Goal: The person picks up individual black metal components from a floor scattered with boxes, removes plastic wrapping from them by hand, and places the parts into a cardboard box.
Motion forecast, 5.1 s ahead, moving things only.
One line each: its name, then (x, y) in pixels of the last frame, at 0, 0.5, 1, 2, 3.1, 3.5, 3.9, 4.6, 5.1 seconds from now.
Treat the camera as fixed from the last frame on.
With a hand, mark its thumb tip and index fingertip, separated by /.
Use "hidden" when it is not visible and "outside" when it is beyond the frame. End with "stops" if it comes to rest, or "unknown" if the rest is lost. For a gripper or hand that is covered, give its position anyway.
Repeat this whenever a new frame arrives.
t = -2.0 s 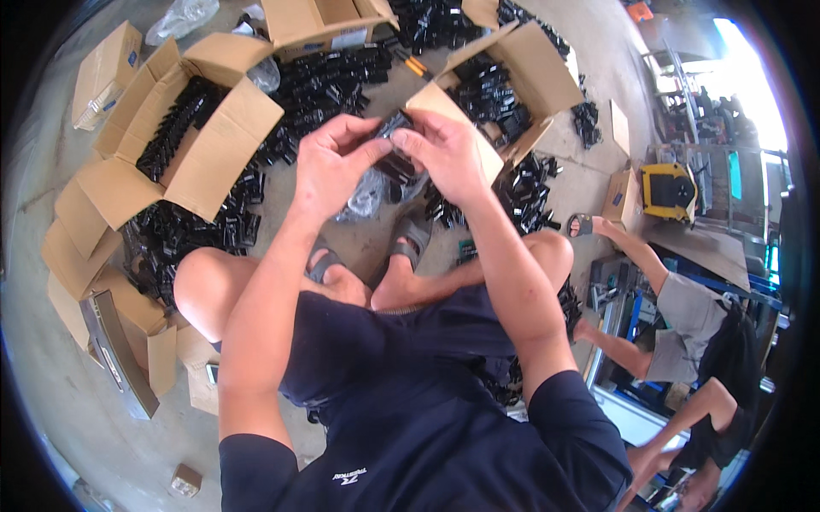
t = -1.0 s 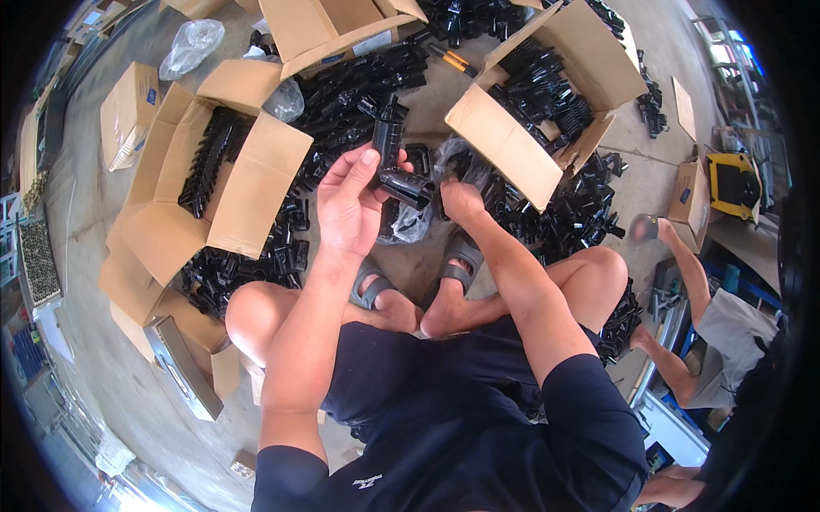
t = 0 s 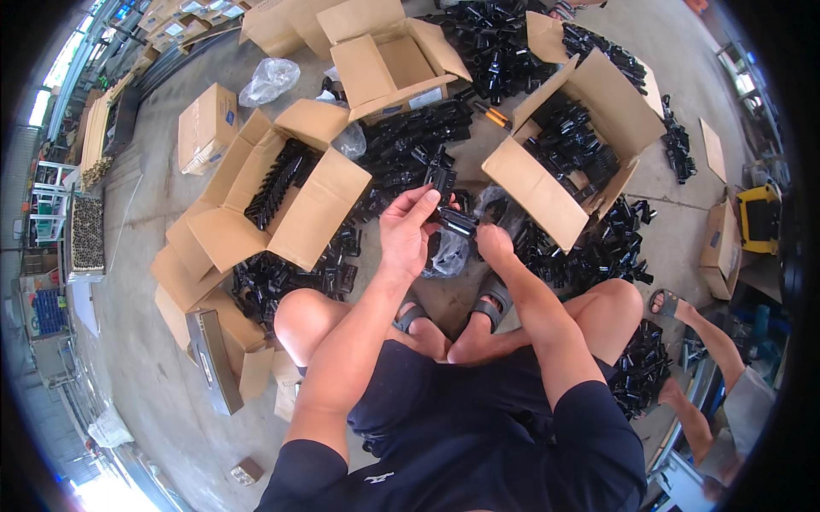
black metal pipe joint: (446, 201) (458, 200) (470, 193) (473, 191) (477, 193) (474, 193) (472, 193) (479, 197) (478, 197)
left hand: (432, 193)/(437, 187) (444, 193)/(446, 184) (463, 197)/(459, 183) (472, 200)/(466, 182) stops
right hand: (483, 234)/(483, 236) (493, 194)/(489, 185) (481, 199)/(478, 193) (483, 199)/(481, 194) (484, 203)/(484, 200) (485, 204)/(484, 203) stops

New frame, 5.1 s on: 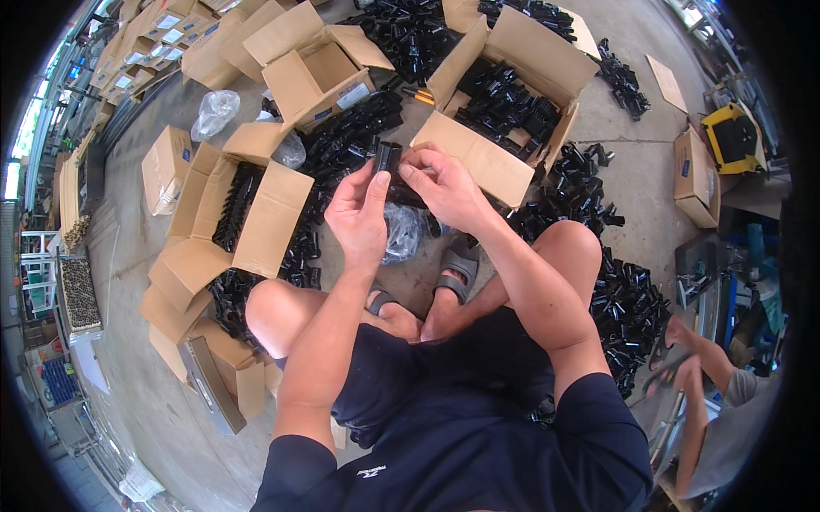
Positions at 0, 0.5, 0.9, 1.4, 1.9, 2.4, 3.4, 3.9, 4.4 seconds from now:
black metal pipe joint: (389, 169) (377, 170) (373, 167) (481, 158) hidden hidden hidden hidden hidden
left hand: (384, 177)/(377, 160) (369, 175)/(369, 161) (360, 175)/(361, 162) (392, 181)/(397, 170) (442, 333)/(456, 308) (459, 505)/(445, 485) outside (291, 163)/(316, 179) (384, 204)/(375, 194)
right hand: (401, 174)/(406, 174) (395, 178)/(398, 178) (385, 179)/(390, 172) (487, 170)/(495, 166) (558, 211)/(565, 204) (544, 215)/(554, 203) (551, 219)/(561, 208) (418, 199)/(429, 194) (411, 195)/(418, 189)

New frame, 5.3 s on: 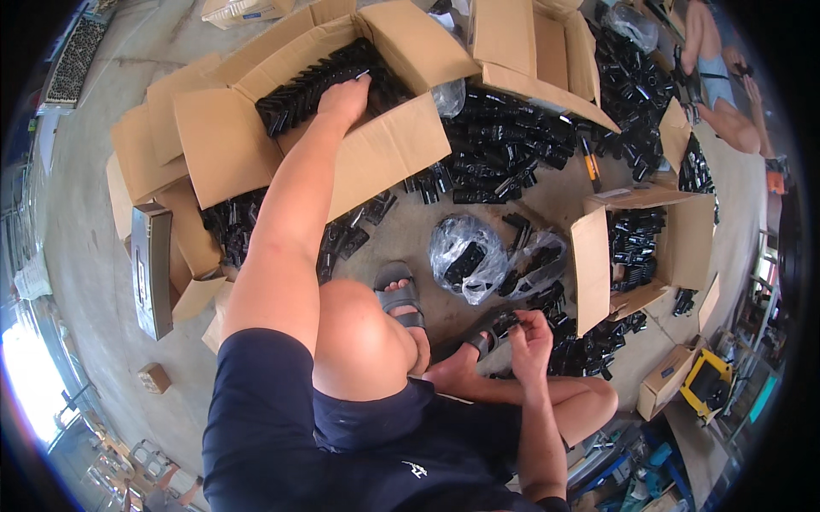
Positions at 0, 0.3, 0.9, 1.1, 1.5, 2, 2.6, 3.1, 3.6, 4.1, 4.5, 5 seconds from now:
black metal T-shaped clamp half: hidden hidden (484, 287) (533, 367) (540, 348) (537, 328) (527, 321) (538, 324) (539, 326) (537, 315) (585, 254) (609, 236)
black metal clamp half: (504, 324) (487, 330) (550, 354) (557, 379) (547, 361) (540, 331) (529, 325) (541, 328) (541, 331) (535, 319) (582, 260) (607, 243)
left hand: (360, 92)/(364, 89) (331, 113)/(333, 104) (487, 280)/(492, 256) (534, 365)/(537, 354) (533, 354)/(537, 341) (527, 334)/(533, 313) (525, 332)/(530, 311) (533, 338)/(537, 314) (533, 339)/(542, 315) (532, 325)/(546, 297) (579, 269)/(586, 234) (598, 266)/(600, 219)
right hand: (512, 326)/(515, 314) (494, 335)/(500, 329) (566, 357)/(572, 349) (569, 381)/(580, 363) (559, 363)/(564, 332) (543, 335)/(550, 310) (533, 326)/(542, 303) (544, 332)/(554, 308) (547, 336)/(559, 311) (571, 330)/(570, 303) (581, 295)/(568, 280) (518, 232)/(528, 228)

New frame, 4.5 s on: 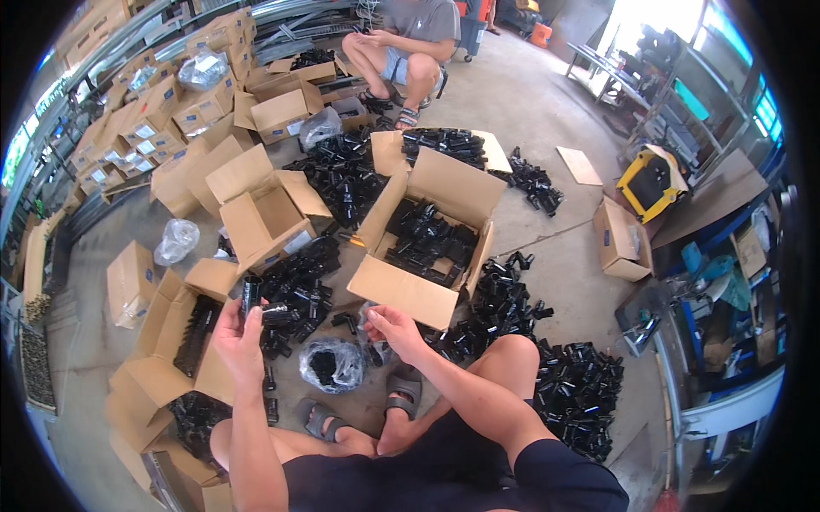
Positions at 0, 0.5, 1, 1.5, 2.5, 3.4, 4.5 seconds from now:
black metal T-shaped clamp half: (258, 303) (246, 289) (228, 285) (223, 284) (259, 297) (292, 322) (323, 328)
black metal clamp half: (260, 306) (249, 292) (231, 286) (226, 285) (263, 299) (296, 324) hidden
left hand: (258, 310)/(251, 297) (250, 302)/(241, 289) (233, 292)/(222, 281) (227, 292)/(217, 280) (267, 307)/(257, 295) (302, 330)/(287, 316) (326, 338)/(310, 321)
right hand: (371, 313)/(365, 315) (341, 323)/(350, 316) (340, 339)/(340, 324) (334, 373)/(328, 366) (343, 385)/(331, 382) (343, 405)/(337, 397) (334, 330)/(324, 315)

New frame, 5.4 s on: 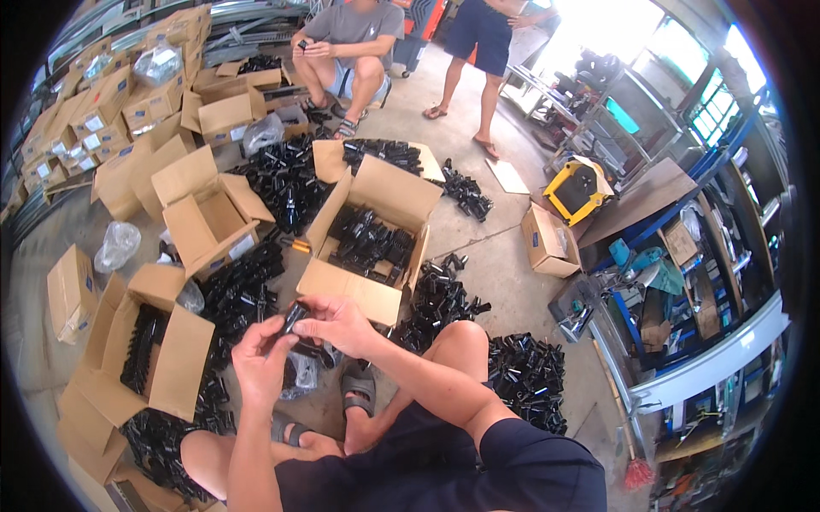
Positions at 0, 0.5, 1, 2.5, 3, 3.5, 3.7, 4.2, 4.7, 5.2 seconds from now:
black metal T-shaped clamp half: (296, 321) (250, 305) (249, 303) (283, 307) (293, 302) stops
black metal clamp half: (300, 324) (254, 307) (253, 304) (287, 308) (296, 303) stops
left hand: (291, 339)/(283, 322) (251, 323)/(245, 313) (239, 313)/(232, 305) (274, 316)/(266, 308) (287, 312)/(279, 302) (286, 313)/(278, 303) (288, 317)/(280, 308) stops
right hand: (297, 325)/(290, 307) (303, 292)/(307, 297) (328, 335)/(330, 334) (308, 300)/(303, 294) (305, 302)/(302, 299) (301, 309)/(301, 304) (302, 311)/(302, 308) (302, 313)/(301, 307) (304, 312)/(304, 312) (306, 313)/(307, 311)

